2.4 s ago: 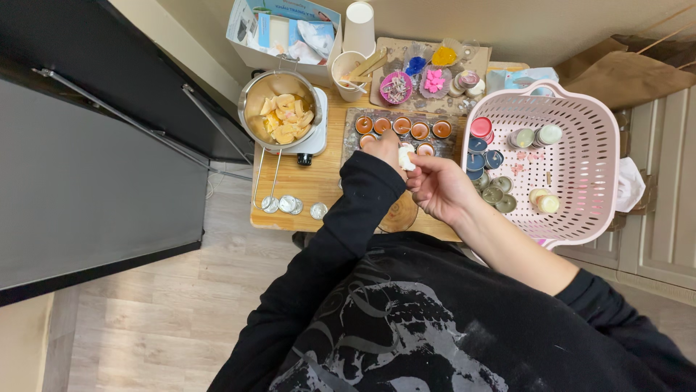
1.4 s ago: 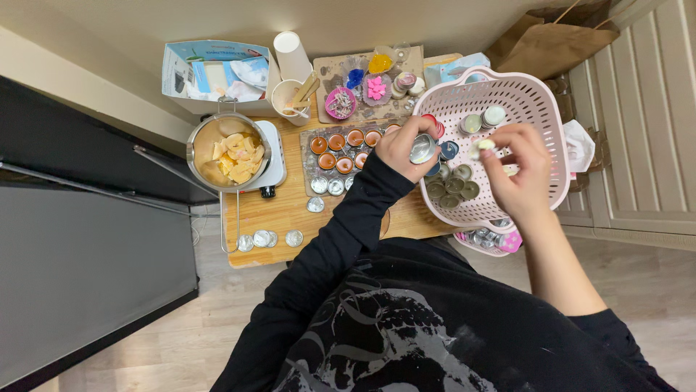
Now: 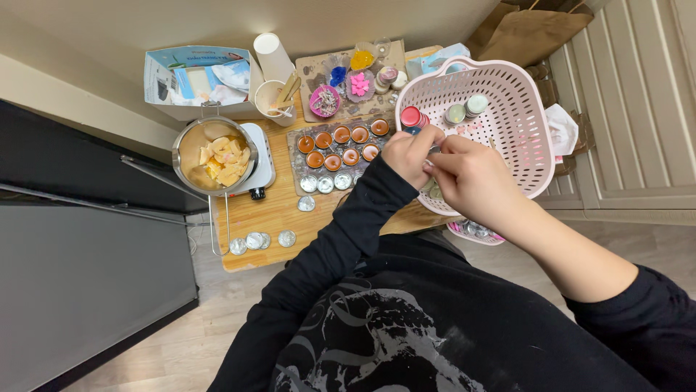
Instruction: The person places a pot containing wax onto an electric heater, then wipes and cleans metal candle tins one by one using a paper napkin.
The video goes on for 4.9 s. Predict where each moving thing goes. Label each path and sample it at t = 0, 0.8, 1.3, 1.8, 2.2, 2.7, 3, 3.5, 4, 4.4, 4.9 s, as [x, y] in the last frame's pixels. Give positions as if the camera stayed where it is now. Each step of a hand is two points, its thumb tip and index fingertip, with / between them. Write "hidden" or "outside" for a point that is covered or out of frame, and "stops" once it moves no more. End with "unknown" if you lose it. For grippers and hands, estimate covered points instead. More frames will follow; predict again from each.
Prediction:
crumpled white paper napkin: [428, 163] [422, 158] [413, 171] [412, 156] [419, 149] [378, 155] [382, 158] [375, 167] [371, 173] [376, 172] [475, 136]
small metal candle tin: [431, 150] [424, 150] [415, 154] [396, 159] [376, 167] [337, 184] [302, 211] [323, 208] [327, 207] [323, 206] [319, 211]
left hand: [430, 158]/[438, 140] [433, 159]/[429, 134] [424, 166]/[420, 143] [422, 161]/[402, 141] [399, 175]/[379, 148] [366, 187]/[336, 168] [326, 214]/[299, 201] [334, 216]/[319, 192] [333, 217]/[323, 191] [326, 216]/[316, 194] [300, 232]/[286, 215]
right hand: [431, 171]/[432, 166] [442, 180]/[431, 162] [419, 178]/[408, 169] [418, 160]/[413, 150] [421, 152]/[411, 149] [380, 159]/[371, 154] [388, 157]/[380, 154] [379, 165]/[374, 166] [379, 168]/[372, 173] [386, 167]/[377, 171] [479, 132]/[483, 131]

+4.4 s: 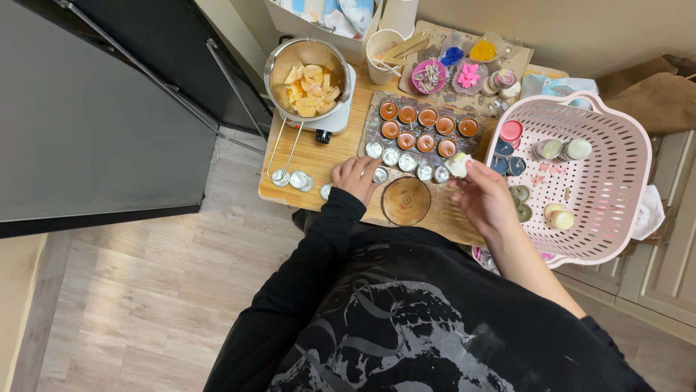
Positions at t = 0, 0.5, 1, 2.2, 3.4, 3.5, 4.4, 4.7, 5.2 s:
crumpled white paper napkin: [458, 164] [563, 175] [558, 171] hidden hidden hidden hidden hidden [385, 191]
left hand: [376, 185]/[379, 159] [348, 188]/[343, 166] [333, 198]/[315, 180] [366, 184]/[370, 178] [364, 184]/[368, 181] [364, 184]/[369, 181] [337, 194]/[333, 187] [324, 204]/[308, 190] [338, 195]/[324, 178]
right hand: [471, 164]/[458, 164] [571, 173]/[573, 173] [561, 176]/[567, 176] [396, 203]/[386, 173] [390, 203]/[379, 175] [389, 202]/[379, 174] [385, 204]/[375, 168] [385, 202]/[374, 169] [389, 192]/[383, 188]

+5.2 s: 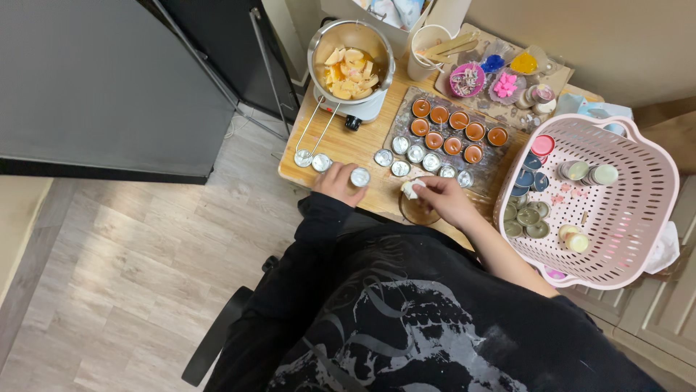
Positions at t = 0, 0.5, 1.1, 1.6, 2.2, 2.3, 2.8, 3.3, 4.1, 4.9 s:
crumpled white paper napkin: [411, 188] [479, 165] [524, 168] [513, 151] [502, 187] [499, 186] [502, 169] [498, 153] hidden [500, 150]
small metal candle tin: [359, 177] [465, 159] [520, 165] [516, 153] [509, 178] [505, 179] [497, 171] [493, 162] [481, 173] hidden
left hand: [363, 186]/[352, 167] [455, 177]/[470, 144] [516, 190]/[520, 158] [510, 172]/[510, 148] [496, 198]/[504, 169] [492, 201]/[499, 173] [498, 191]/[497, 164] [490, 168]/[490, 155] [472, 188]/[476, 171] [498, 159]/[488, 143]
right hand: [416, 190]/[409, 186] [492, 166]/[478, 157] [529, 185]/[537, 165] [507, 163]/[518, 151] [516, 204]/[506, 187] [520, 210]/[504, 191] [508, 181]/[516, 172] [494, 159]/[503, 154] [509, 192]/[489, 175] [499, 156]/[512, 141]

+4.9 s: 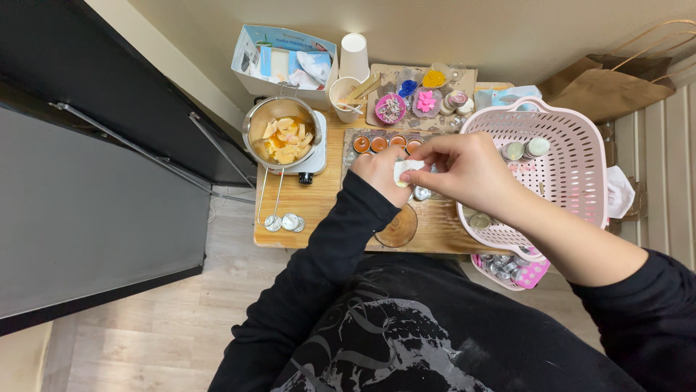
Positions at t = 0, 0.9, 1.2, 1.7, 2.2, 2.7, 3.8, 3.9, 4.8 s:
crumpled white paper napkin: [408, 171] [397, 174] [396, 171] [445, 160] [457, 154] [422, 176] [407, 209] [418, 210] [409, 189]
small metal candle tin: hidden [397, 177] [397, 175] [401, 178] [404, 180] [405, 180] [406, 205] [407, 207] [395, 191]
left hand: [418, 174]/[406, 163] [415, 196]/[406, 185] [414, 198]/[410, 187] [421, 207]/[428, 184] [432, 198]/[425, 179] [430, 188]/[418, 161] [419, 223]/[411, 202] [421, 230]/[417, 206] [415, 206]/[409, 179]
right hand: [407, 177]/[415, 160] [416, 190]/[399, 169] [415, 182]/[394, 166] [440, 162]/[449, 153] [464, 165]/[469, 124] [431, 177]/[430, 155] [416, 200]/[405, 183] [424, 206]/[409, 191] [417, 202]/[409, 184]

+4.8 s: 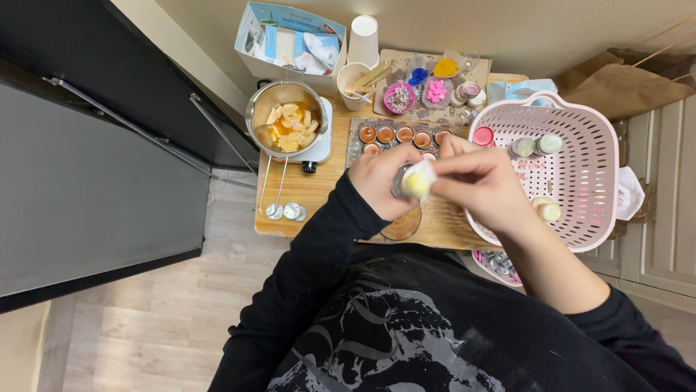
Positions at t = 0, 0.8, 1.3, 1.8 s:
crumpled white paper napkin: [419, 181] [376, 223] [397, 223] [412, 212]
small metal candle tin: [403, 182] [359, 186] [384, 200] [382, 197]
left hand: [423, 198]/[419, 170] [368, 197]/[357, 174] [388, 210]/[385, 183] [386, 206]/[377, 176]
right hand: [426, 194]/[418, 176] [379, 226]/[377, 227] [401, 226]/[391, 218] [413, 218]/[406, 211]

